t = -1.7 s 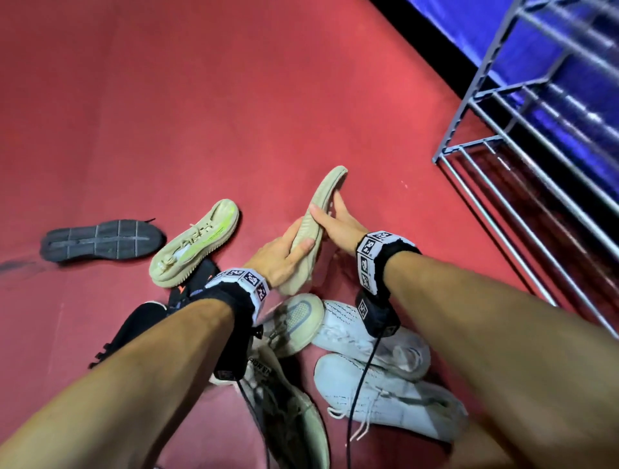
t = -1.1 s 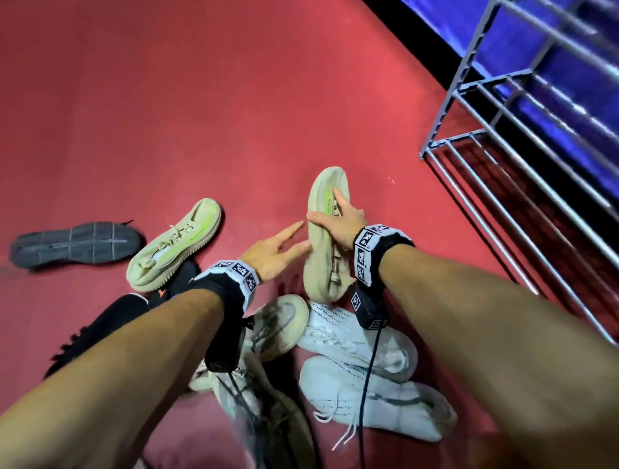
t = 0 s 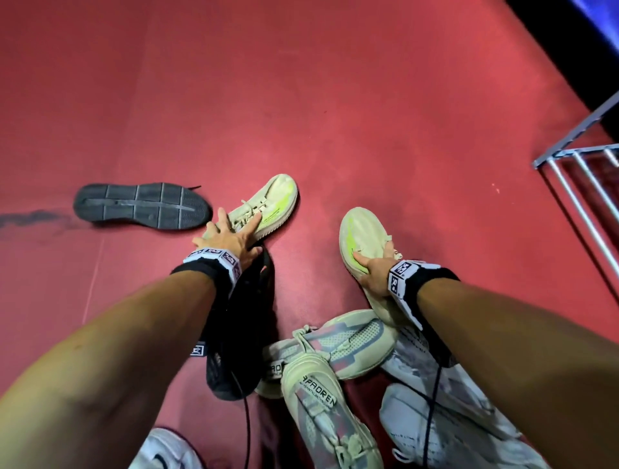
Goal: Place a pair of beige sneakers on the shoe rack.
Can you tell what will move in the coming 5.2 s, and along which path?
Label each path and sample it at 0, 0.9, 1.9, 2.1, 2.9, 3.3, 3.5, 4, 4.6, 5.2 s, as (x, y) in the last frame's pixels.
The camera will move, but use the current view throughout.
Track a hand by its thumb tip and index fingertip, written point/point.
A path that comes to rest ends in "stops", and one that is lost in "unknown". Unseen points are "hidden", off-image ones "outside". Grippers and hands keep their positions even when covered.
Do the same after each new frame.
beige sneaker with lime stripe: (373, 263) (403, 292) (376, 265) (376, 263) (450, 254) (481, 278) (476, 281) (470, 280) (471, 291) (480, 294)
beige sneaker with lime stripe: (251, 215) (415, 233) (486, 292) (492, 294) (549, 292) (591, 339) (584, 339) (568, 327) (564, 324) (569, 306)
left hand: (263, 248)/(258, 212) (406, 259)/(408, 225) (429, 296)/(406, 258) (416, 298)/(402, 258) (480, 283)/(464, 240) (500, 326)/(497, 281) (508, 325)/(495, 284) (496, 310)/(491, 269) (467, 307)/(510, 290) (480, 335)/(515, 293)
right hand: (357, 274)/(357, 250) (430, 231)/(461, 204) (489, 270)/(495, 233) (444, 288)/(482, 252) (500, 296)/(517, 260) (546, 350)/(552, 309) (533, 353)/(554, 311) (546, 339)/(548, 293) (524, 313)/(541, 289) (546, 319)/(554, 278)

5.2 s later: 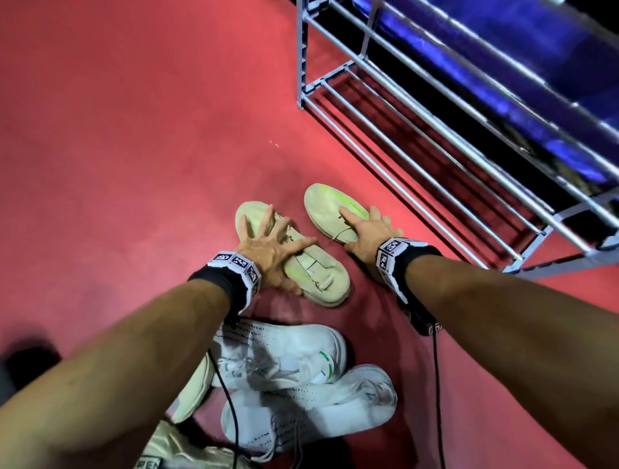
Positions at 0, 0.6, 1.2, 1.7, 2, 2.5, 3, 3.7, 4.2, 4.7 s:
beige sneaker with lime stripe: (293, 253) (288, 254) (313, 258) (325, 260) (338, 274) (348, 274) (347, 277) (383, 280) (398, 283) (398, 283)
beige sneaker with lime stripe: (352, 228) (327, 220) (339, 209) (342, 208) (330, 220) (331, 229) (336, 227) (332, 223) (328, 227) (328, 226)
left hand: (301, 294)/(316, 237) (266, 269)/(267, 205) (305, 236)/(291, 194) (327, 251)/(328, 207) (334, 276)/(323, 231) (314, 252)/(333, 215) (330, 242)/(332, 239) (341, 269)/(343, 214) (326, 270)/(335, 217) (322, 274)/(336, 226)
right hand: (348, 245)/(341, 206) (288, 293)/(299, 217) (367, 265)/(338, 213) (363, 265)/(338, 224) (380, 262)/(340, 239) (328, 288)/(334, 260) (329, 282)/(333, 260) (350, 291)/(363, 261) (361, 288)/(369, 248) (357, 310)/(385, 254)

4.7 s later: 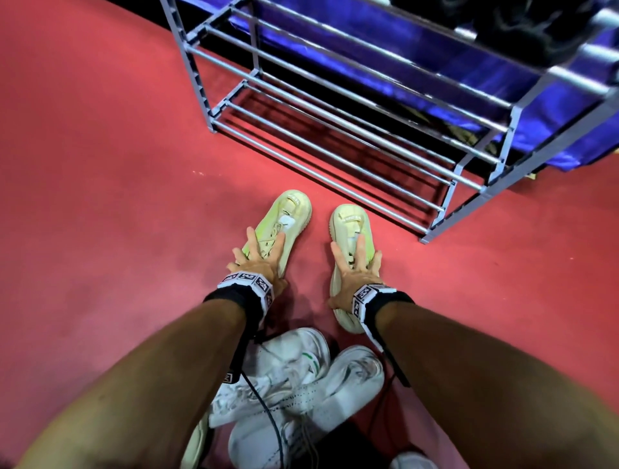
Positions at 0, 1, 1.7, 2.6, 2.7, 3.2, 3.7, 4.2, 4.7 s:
beige sneaker with lime stripe: (353, 265) (348, 241) (308, 62) outside outside outside outside outside outside
beige sneaker with lime stripe: (275, 235) (254, 216) (149, 35) outside outside outside outside outside outside
left hand: (284, 281)/(282, 233) (277, 245)/(272, 202) (210, 101)/(187, 22) outside outside outside outside outside outside
right hand: (326, 302)/(333, 243) (330, 278)/(327, 224) (289, 165)/(287, 60) outside outside (296, 10)/outside (291, 1)/outside (307, 22)/outside outside

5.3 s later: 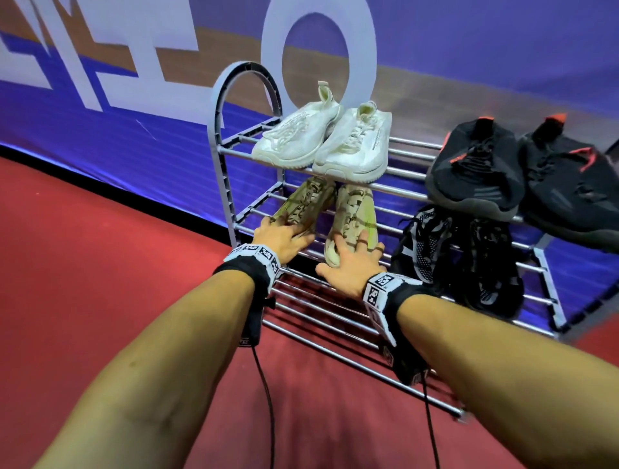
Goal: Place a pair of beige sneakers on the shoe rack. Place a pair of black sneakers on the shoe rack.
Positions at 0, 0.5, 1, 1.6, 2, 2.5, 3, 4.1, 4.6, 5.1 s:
left hand: (311, 236)/(307, 227) (300, 231)/(302, 222) (297, 237)/(296, 218) (273, 251)/(269, 225) (239, 294)/(231, 263) outside/(100, 429) outside outside outside outside
right hand: (318, 265)/(335, 232) (311, 256)/(357, 226) (311, 256)/(348, 223) (310, 257)/(335, 222) (280, 297)/(286, 250) (179, 458)/(165, 386) outside outside outside outside

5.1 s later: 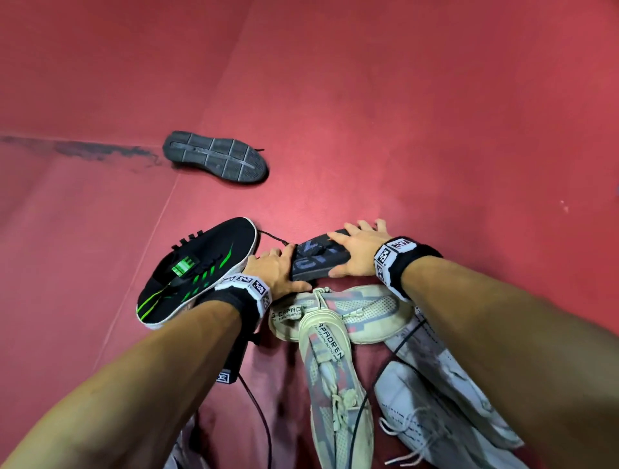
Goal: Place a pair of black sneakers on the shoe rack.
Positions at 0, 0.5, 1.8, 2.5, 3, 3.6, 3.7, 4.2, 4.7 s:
black sneaker with orange marks: (317, 256) (321, 250) (340, 249) stops
black sneaker with orange marks: (216, 158) (216, 158) (216, 158) (214, 163) (269, 166) (377, 197) (400, 210) (434, 227) (437, 221)
left hand: (312, 286)/(293, 244) (318, 271)/(312, 223) (225, 183)/(221, 143) (239, 184)/(244, 143) (290, 190)/(294, 144) (406, 232)/(398, 168) (410, 246)/(406, 184) (383, 254)/(405, 206) (366, 260)/(385, 209)
right hand: (325, 271)/(327, 232) (323, 270)/(327, 225) (252, 192)/(259, 149) (266, 186)/(279, 145) (304, 193)/(297, 151) (419, 222)/(409, 178) (436, 229)/(423, 191) (480, 251)/(482, 219) (431, 252)/(465, 200)

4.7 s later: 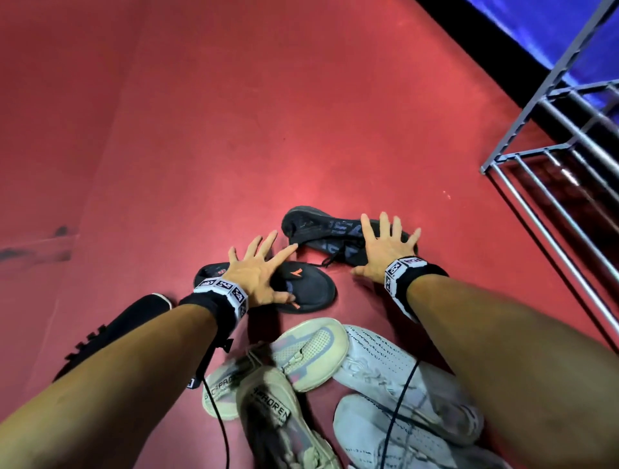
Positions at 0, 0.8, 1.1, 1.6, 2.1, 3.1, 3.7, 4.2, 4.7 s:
black sneaker with orange marks: (271, 287) (268, 290) (244, 268) (257, 240) (284, 269) (298, 248) (297, 251) (299, 249) (308, 242)
black sneaker with orange marks: (348, 239) (349, 231) (348, 234) (343, 252) (352, 261) (369, 248) (378, 249) stops
left hand: (293, 298)/(296, 242) (260, 305)/(271, 255) (238, 288)/(235, 240) (264, 260)/(238, 229) (284, 302)/(272, 249) (309, 290)/(319, 246) (310, 294)/(308, 243) (297, 298)/(313, 247) (325, 279)/(322, 239)
right hand: (351, 270)/(364, 213) (324, 257)/(328, 205) (339, 253)/(325, 206) (334, 262)/(313, 250) (327, 261)/(352, 223) (352, 280)/(346, 244) (355, 286)/(357, 234) (360, 283)/(361, 243) (357, 276)/(357, 238)

